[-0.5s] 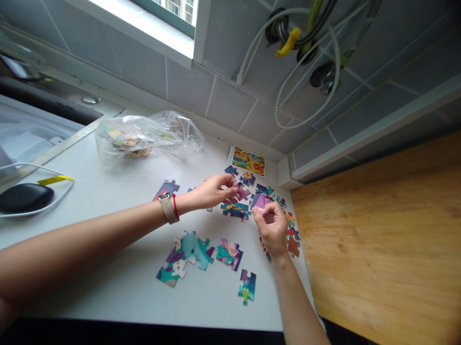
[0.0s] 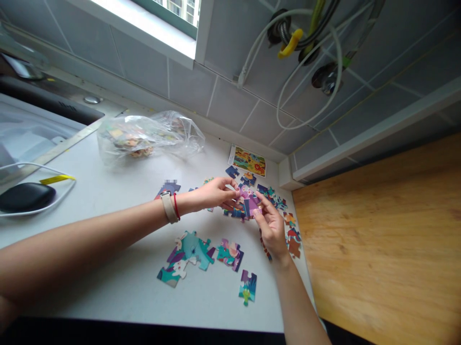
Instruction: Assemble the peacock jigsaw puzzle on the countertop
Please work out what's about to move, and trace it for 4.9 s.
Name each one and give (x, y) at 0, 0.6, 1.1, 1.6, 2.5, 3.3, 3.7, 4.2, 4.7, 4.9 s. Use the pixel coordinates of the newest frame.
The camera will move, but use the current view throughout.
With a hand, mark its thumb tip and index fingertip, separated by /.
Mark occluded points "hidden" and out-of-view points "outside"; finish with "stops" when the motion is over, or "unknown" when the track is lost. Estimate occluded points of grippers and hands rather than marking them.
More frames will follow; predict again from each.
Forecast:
pink peacock feather puzzle piece: (241, 196) (242, 212) (242, 212) (241, 215) (237, 216) (242, 208) stops
left hand: (248, 196)/(238, 193) (246, 211)/(244, 207) (245, 211)/(239, 212) (245, 214)/(241, 215) (248, 216)/(239, 216) (243, 204)/(239, 203) (246, 202)/(240, 199) stops
right hand: (254, 208)/(254, 195) (262, 202)/(261, 194) (261, 202)/(264, 199) (261, 202)/(263, 202) (258, 203)/(261, 203) (260, 203)/(263, 198) (254, 205)/(255, 200) stops

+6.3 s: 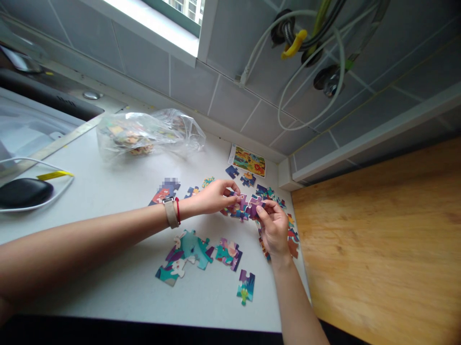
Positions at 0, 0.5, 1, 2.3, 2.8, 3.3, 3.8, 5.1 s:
dark purple edge puzzle piece: (255, 208) (245, 209) (245, 209) (289, 249) (258, 248) stops
pink peacock feather puzzle piece: (239, 205) (241, 192) (242, 192) (236, 234) stops
left hand: (246, 199)/(239, 198) (248, 190)/(238, 189) (249, 191)/(238, 189) (236, 226)/(239, 227) (217, 203)/(228, 193) (189, 188)/(206, 177) (193, 204)/(207, 192) (199, 197)/(209, 191)
right hand: (258, 205)/(261, 204) (249, 207)/(255, 209) (248, 208)/(255, 212) (294, 241)/(296, 239) (260, 235)/(258, 228) (235, 215)/(230, 207) (234, 212)/(230, 203) (267, 206)/(263, 205)

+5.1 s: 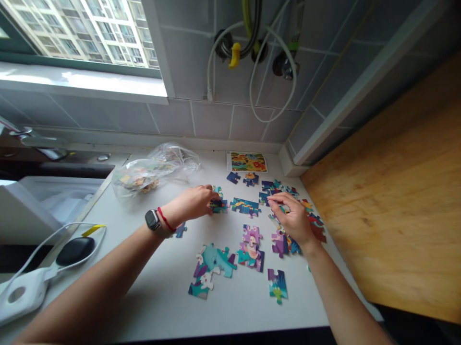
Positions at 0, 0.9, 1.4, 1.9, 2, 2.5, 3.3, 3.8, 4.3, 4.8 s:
pink peacock feather puzzle piece: (251, 235) (251, 234) (251, 223) stops
left hand: (209, 212)/(217, 203) (222, 248)/(226, 237) (239, 221)/(248, 212) (240, 221)/(249, 217) (240, 221)/(249, 217) (238, 216)/(247, 215) (234, 210)/(242, 210) (210, 201)/(216, 194) (214, 223)/(220, 219) (213, 217)/(217, 211)
right hand: (271, 201)/(268, 201) (254, 243)/(251, 228) (253, 231)/(252, 221) (252, 229)/(251, 221) (252, 229)/(251, 222) (268, 204)/(265, 204) (277, 218)/(277, 204) (275, 212)/(270, 196) (263, 212)/(257, 200) (245, 216)/(239, 206)

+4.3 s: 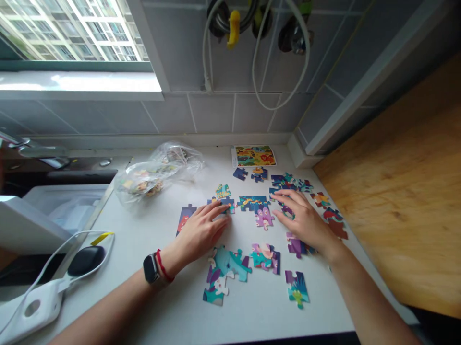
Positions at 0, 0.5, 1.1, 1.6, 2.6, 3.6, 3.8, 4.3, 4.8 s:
blue, teal and orange puzzle strip: (223, 205) (218, 207) (221, 207) (232, 225) (240, 220) (237, 216) stops
left hand: (223, 224)/(230, 219) (222, 217)/(225, 210) (220, 216)/(226, 212) (228, 230)/(231, 224) (242, 226)/(245, 217) (240, 226)/(249, 220) (240, 226)/(251, 219) (238, 223)/(241, 209) (247, 254)/(251, 243)
right hand: (275, 209)/(268, 197) (256, 214)/(249, 204) (262, 227)/(253, 204) (260, 229)/(253, 207) (260, 229)/(251, 208) (260, 229)/(252, 208) (260, 229)/(252, 208) (261, 229)/(252, 208) (262, 225)/(255, 209)

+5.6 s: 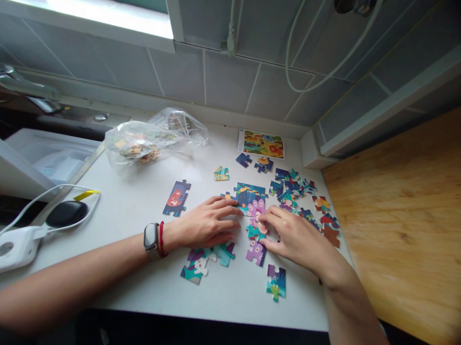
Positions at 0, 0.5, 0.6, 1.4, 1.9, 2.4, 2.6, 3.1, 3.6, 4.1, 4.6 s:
purple feather puzzle piece with dark border: (256, 253) (256, 253) (256, 253) (256, 253) (247, 244) (247, 210) (244, 213) (269, 212) (269, 212) (265, 209) (265, 208)
left hand: (235, 238)/(239, 230) (231, 266)/(253, 242) (230, 268)/(254, 240) (246, 265)/(256, 244) (240, 252)/(247, 237) (241, 218)/(245, 203) (241, 221)/(245, 208) (236, 224)/(246, 214) (226, 210)/(235, 212) stops
right hand: (265, 237)/(262, 232) (261, 233)/(254, 227) (261, 231)/(255, 229) (260, 226)/(260, 229) (261, 223)/(259, 226) (253, 224)/(251, 201) (253, 223)/(248, 206) (281, 221)/(278, 209) (272, 216)/(265, 205) (264, 214)/(262, 204) (265, 214)/(261, 207)

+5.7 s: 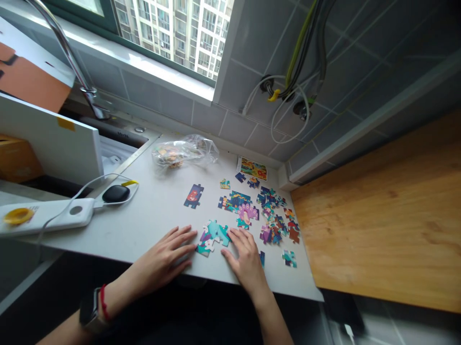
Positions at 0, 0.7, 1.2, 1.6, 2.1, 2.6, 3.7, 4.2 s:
left hand: (188, 258)/(199, 248) (190, 257)/(198, 248) (192, 256)/(207, 243) (201, 252)/(212, 237) (203, 252)/(216, 219) (210, 252)/(220, 221) (212, 257)/(220, 236) (216, 256)/(222, 235)
right hand: (224, 249)/(224, 232) (224, 245)/(225, 237) (222, 246)/(222, 236) (224, 243)/(221, 236) (226, 241)/(224, 230) (227, 245)/(224, 231) (236, 242)/(232, 231) (237, 241)/(235, 232)

